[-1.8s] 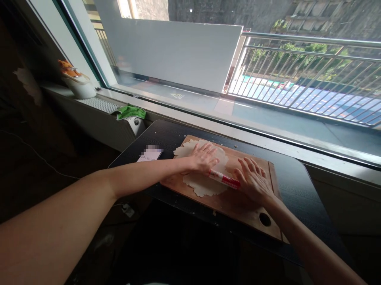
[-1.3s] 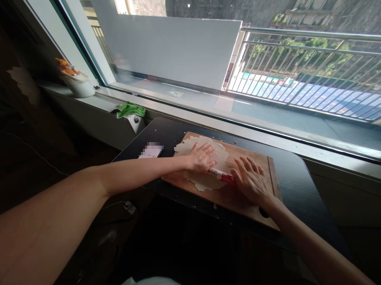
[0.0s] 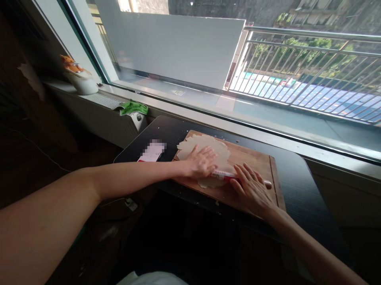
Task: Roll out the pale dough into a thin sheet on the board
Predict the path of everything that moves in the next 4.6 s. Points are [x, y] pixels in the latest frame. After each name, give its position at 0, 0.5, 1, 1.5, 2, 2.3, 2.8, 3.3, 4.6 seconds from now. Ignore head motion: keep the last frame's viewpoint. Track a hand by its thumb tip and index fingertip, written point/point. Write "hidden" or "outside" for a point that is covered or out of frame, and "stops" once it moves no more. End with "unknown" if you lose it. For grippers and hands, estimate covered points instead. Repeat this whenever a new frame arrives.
wooden rolling pin with red and white label: [230, 177] [229, 172] [230, 172] [232, 170] [232, 168] [235, 175] [237, 167] [237, 165] [235, 158]
left hand: [216, 169]/[217, 160] [217, 166]/[218, 156] [221, 167]/[221, 155] [222, 163]/[223, 153] [221, 162]/[223, 151] [225, 174]/[226, 161] [225, 166]/[227, 157] [226, 160]/[224, 149] [227, 151]/[227, 144]
right hand: [232, 181]/[231, 166] [235, 170]/[235, 160] [239, 166]/[238, 161] [240, 162]/[242, 153] [240, 157]/[241, 151] [242, 168]/[241, 159] [245, 155]/[242, 153] [244, 153]/[241, 152] [240, 150]/[238, 149]

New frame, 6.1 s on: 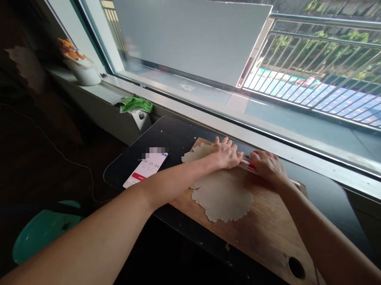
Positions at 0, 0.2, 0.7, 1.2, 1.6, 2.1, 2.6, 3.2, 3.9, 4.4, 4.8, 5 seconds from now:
wooden rolling pin with red and white label: [251, 166] [249, 168] [252, 165] [251, 163] [251, 164] [252, 165] [249, 176] [248, 179] [213, 160] [215, 152] [217, 157] [215, 151]
left hand: [242, 152]/[234, 149] [244, 155]/[235, 153] [245, 154]/[234, 153] [243, 149]/[233, 150] [245, 149]/[236, 145] [243, 148]/[236, 144] [237, 164]/[234, 154] [239, 170]/[236, 159] [199, 152]/[202, 148] [210, 134]/[207, 125] [209, 146]/[210, 136] [210, 135]/[208, 129]
right hand: [252, 153]/[251, 154] [253, 156]/[248, 158] [254, 150]/[251, 153] [254, 147]/[253, 149] [254, 147]/[253, 149] [253, 149]/[254, 148] [254, 169]/[251, 165] [246, 176]/[248, 168] [227, 160]/[225, 164] [225, 136]/[227, 135] [221, 147]/[222, 145] [225, 138]/[226, 137]

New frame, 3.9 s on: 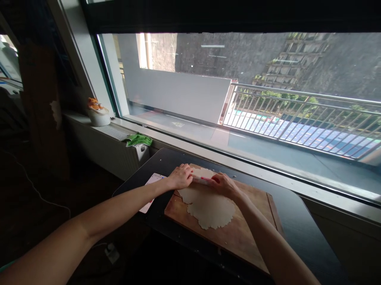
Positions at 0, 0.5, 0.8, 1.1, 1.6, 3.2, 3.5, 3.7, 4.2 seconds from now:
wooden rolling pin with red and white label: [202, 180] [204, 174] [205, 178] [204, 174] [205, 173] [245, 190] stops
pale dough sheet: [208, 199] [208, 199] [208, 199] [208, 199] [208, 199] [205, 192] [204, 193] stops
left hand: [191, 174]/[194, 171] [198, 160]/[196, 153] [198, 169]/[199, 162] [198, 160]/[197, 156] [199, 160]/[198, 155] [230, 204]/[232, 203] unknown
right hand: [212, 178]/[212, 183] [209, 161]/[212, 161] [207, 169]/[208, 168] [210, 163]/[211, 162] [210, 162]/[211, 161] [257, 205]/[257, 202] stops

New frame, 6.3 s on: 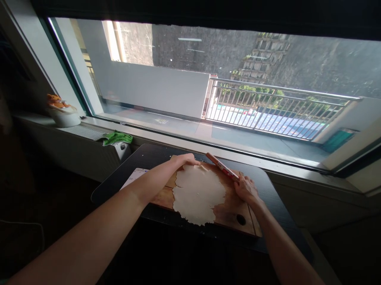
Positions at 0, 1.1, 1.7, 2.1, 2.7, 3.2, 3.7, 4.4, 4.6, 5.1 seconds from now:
wooden rolling pin with red and white label: [227, 170] [227, 171] [212, 177] [207, 188] [205, 188] [205, 185] [205, 182] [209, 175] [207, 181] [207, 181]
right hand: [236, 181]/[237, 175] [236, 180]/[237, 176] [227, 188]/[225, 185] [217, 187]/[216, 182] [213, 196]/[213, 182] [214, 188]/[211, 177] [214, 187]/[212, 174] [218, 163]/[220, 157] [215, 179]/[213, 167] [217, 182]/[214, 172]

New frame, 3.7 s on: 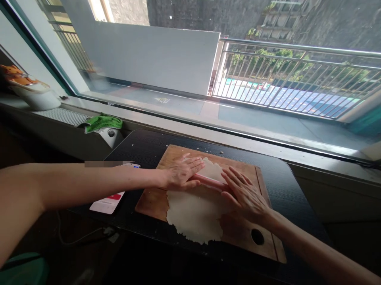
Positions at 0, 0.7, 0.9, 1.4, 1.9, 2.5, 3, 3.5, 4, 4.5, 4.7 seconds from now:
wooden rolling pin with red and white label: [210, 181] [215, 169] [212, 179] [212, 180] [212, 178] [213, 174] [214, 175] [214, 172] [213, 173] [208, 166] [208, 166]
left hand: [199, 180]/[205, 164] [204, 152]/[205, 142] [201, 164]/[204, 155] [198, 166]/[202, 158] [197, 167]/[200, 158] [199, 160]/[201, 154] [200, 164]/[203, 154] [202, 162]/[204, 152] [201, 165]/[202, 153] [178, 151]/[180, 145] [174, 162]/[172, 165]
right hand: [222, 188]/[219, 170] [228, 156]/[230, 147] [222, 178]/[220, 162] [225, 182]/[222, 168] [226, 180]/[224, 168] [224, 172]/[223, 163] [220, 173]/[220, 160] [217, 171]/[217, 158] [216, 175]/[216, 160] [212, 175]/[215, 163] [216, 176]/[216, 168]

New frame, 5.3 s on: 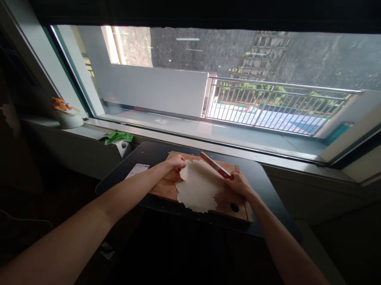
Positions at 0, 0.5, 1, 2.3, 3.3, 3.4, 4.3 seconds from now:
wooden rolling pin with red and white label: [220, 169] [219, 168] [220, 167] [214, 183] [215, 179] [215, 174] [213, 174]
pale dough sheet: [199, 185] [195, 181] [193, 176] [192, 187] stops
left hand: [191, 165]/[186, 166] [184, 169]/[184, 167] [201, 161]/[194, 153] [201, 174]/[199, 173] [203, 169]/[204, 164] [205, 164]/[204, 158] [202, 163]/[203, 157]
right hand: [223, 177]/[225, 179] [223, 176]/[226, 180] [225, 175]/[227, 179] [216, 175]/[216, 175] [211, 171]/[211, 167] [213, 163]/[214, 159] [211, 163]/[210, 158]

